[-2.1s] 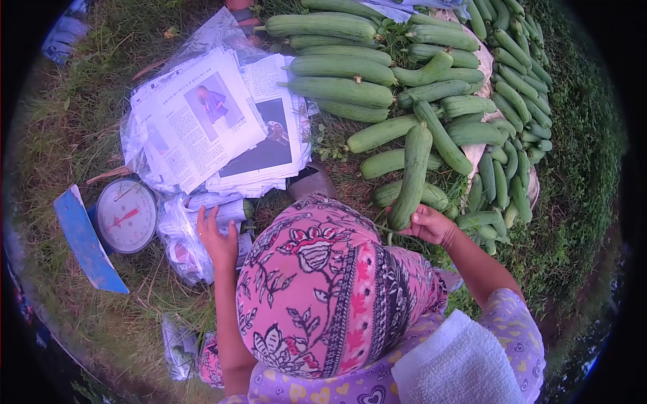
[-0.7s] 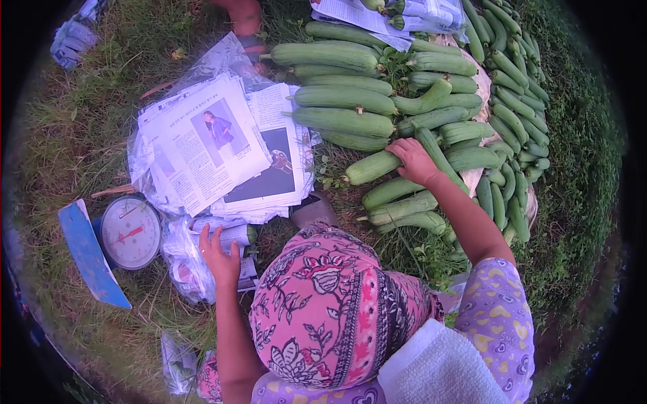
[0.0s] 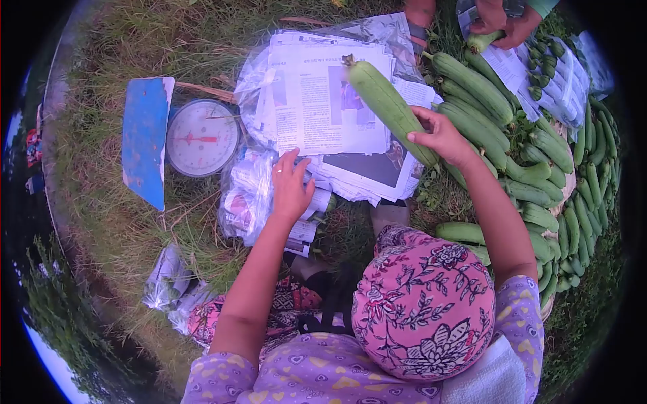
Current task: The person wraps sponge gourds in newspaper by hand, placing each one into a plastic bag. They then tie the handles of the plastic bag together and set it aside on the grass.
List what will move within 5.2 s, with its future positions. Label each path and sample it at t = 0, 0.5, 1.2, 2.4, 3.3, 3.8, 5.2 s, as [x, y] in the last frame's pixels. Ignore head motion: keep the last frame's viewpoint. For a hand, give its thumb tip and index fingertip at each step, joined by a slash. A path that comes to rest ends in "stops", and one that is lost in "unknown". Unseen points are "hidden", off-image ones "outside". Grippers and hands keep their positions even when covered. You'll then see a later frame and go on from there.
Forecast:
straight green sponge gourd: [392, 111] [320, 118] [331, 116] [321, 107] [327, 148] [321, 169] [293, 158]
newspaper sheet with portrait photo: [330, 101] [330, 101] [330, 101] [325, 92] [326, 142] [321, 167] [293, 158]
left hand: [309, 182]/[307, 160] [307, 161]/[311, 140] [313, 157]/[311, 137] [307, 97]/[303, 95] [308, 131]/[316, 124] [272, 170]/[259, 159] [279, 182]/[275, 162]
right hand: [408, 138]/[401, 111] [343, 125]/[330, 105] [349, 149]/[351, 143] [330, 124]/[323, 117] [326, 125]/[332, 101] [342, 189]/[333, 154] [411, 159]/[414, 141]

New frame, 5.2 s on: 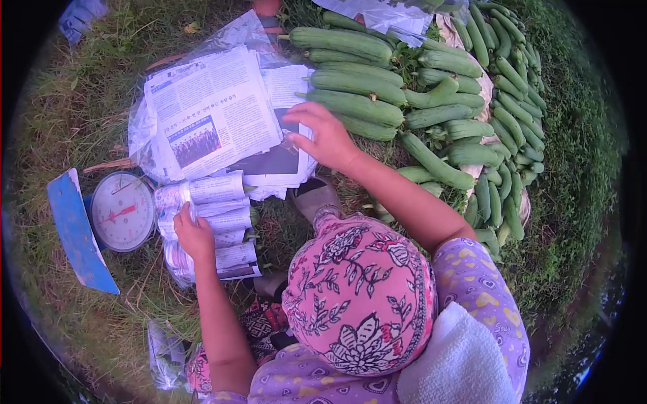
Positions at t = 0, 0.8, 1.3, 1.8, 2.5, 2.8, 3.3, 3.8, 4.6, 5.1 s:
long curved sponge gourd: [435, 164] [440, 166] [324, 111] [214, 120] [219, 119] [219, 119] [218, 120] [218, 136] [212, 121] [177, 113]
newspaper sheet with group photo: [212, 113] [212, 113] [212, 113] [212, 113] [206, 102] [205, 101] [208, 106] [208, 108] [209, 104] [181, 106]
left hand: [198, 219]/[186, 203] [229, 249]/[210, 232] [219, 199]/[204, 179] [218, 175]/[205, 156] [211, 176]/[198, 157] [205, 167]/[197, 151] [202, 162]/[202, 158] [198, 160]/[197, 157] [201, 153]/[197, 155] [197, 132]/[199, 122]
right hand: [293, 138]/[288, 120] [413, 160]/[422, 133] [337, 129]/[327, 83] [196, 139]/[174, 123] [244, 141]/[241, 136] [242, 130]/[244, 130] [223, 128]/[214, 112] [226, 141]/[212, 128] [209, 122]/[199, 120] [191, 130]/[189, 101]

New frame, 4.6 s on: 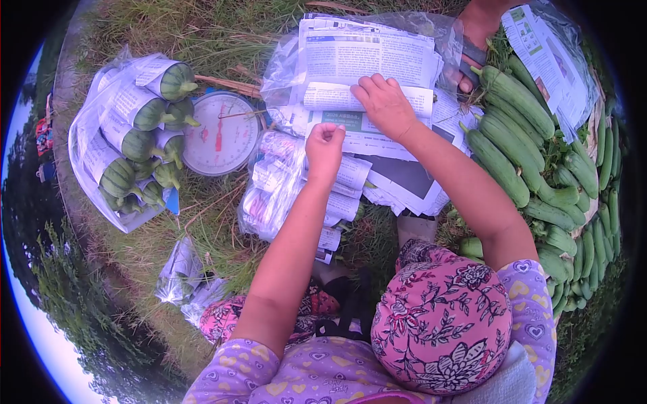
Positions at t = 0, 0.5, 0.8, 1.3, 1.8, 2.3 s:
long curved sponge gourd: [368, 99] [341, 75] [360, 95] [327, 195] [366, 184] [329, 182]
newspaper sheet with group photo: [368, 77] [343, 66] [361, 94] [333, 192] [373, 175] [331, 180]
left hand: [344, 128]/[336, 125] [365, 114]/[364, 100] [375, 157]/[360, 117] [322, 194]/[327, 179] [317, 195]/[294, 160] [286, 171]/[284, 169]
right hand: [368, 102]/[359, 93] [356, 106]/[365, 73] [385, 123]/[389, 94] [367, 223]/[360, 183] [413, 222]/[407, 176] [372, 203]/[353, 179]

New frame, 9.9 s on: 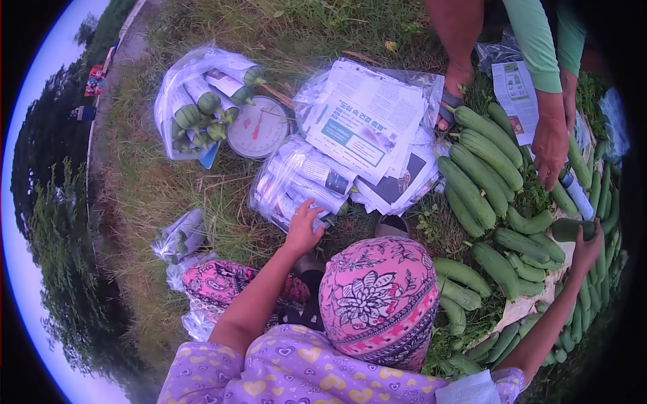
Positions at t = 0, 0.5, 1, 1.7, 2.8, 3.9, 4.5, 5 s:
thick green sponge gourd: [572, 230] [597, 222] [587, 186] [587, 186] hidden hidden hidden hidden
short light green sponge gourd: [547, 245] [547, 245] [547, 245] [547, 245] [541, 289] [359, 127] [351, 129] [356, 133]
left hand: [321, 228]/[320, 210] [324, 198]/[323, 179] [313, 204]/[316, 187] [309, 210]/[311, 193] [318, 181]/[319, 163] [320, 145]/[324, 132] [324, 144]/[333, 137] [333, 132]/[334, 130]
right hand: [585, 227]/[597, 219] [612, 244]/[623, 231] [550, 289]/[551, 290] [550, 269]/[553, 258] [533, 309]/[545, 310] [372, 147]/[378, 125] [367, 148]/[366, 130] [368, 138]/[371, 136]

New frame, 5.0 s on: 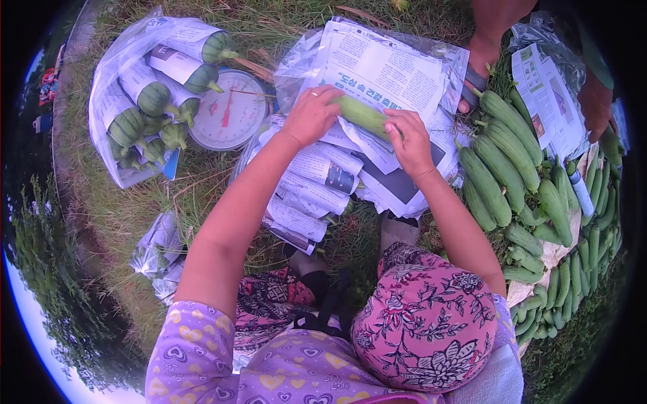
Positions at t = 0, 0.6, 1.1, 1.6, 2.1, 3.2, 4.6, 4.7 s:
short light green sponge gourd: [364, 116] [361, 97] [359, 92] [366, 134] [340, 172] [164, 66] [159, 63] [159, 63]
newspaper sheet with teal advert: [376, 91] [375, 79] [360, 84] [364, 121] [336, 156] [167, 64] [159, 63] [159, 63]
left hand: [334, 115]/[335, 113] [338, 101]/[330, 89] [359, 97]/[363, 97] [355, 97]/[358, 87] [289, 101]/[290, 88] [113, 60]/[114, 46] [123, 142]/[82, 122] [122, 161]/[80, 145]
right hand: [386, 128]/[389, 125] [372, 124]/[368, 99] [365, 121]/[375, 91] [390, 117]/[398, 93] [354, 223]/[340, 159] [177, 102]/[185, 43] [376, 183]/[384, 143] [413, 216]/[423, 189]

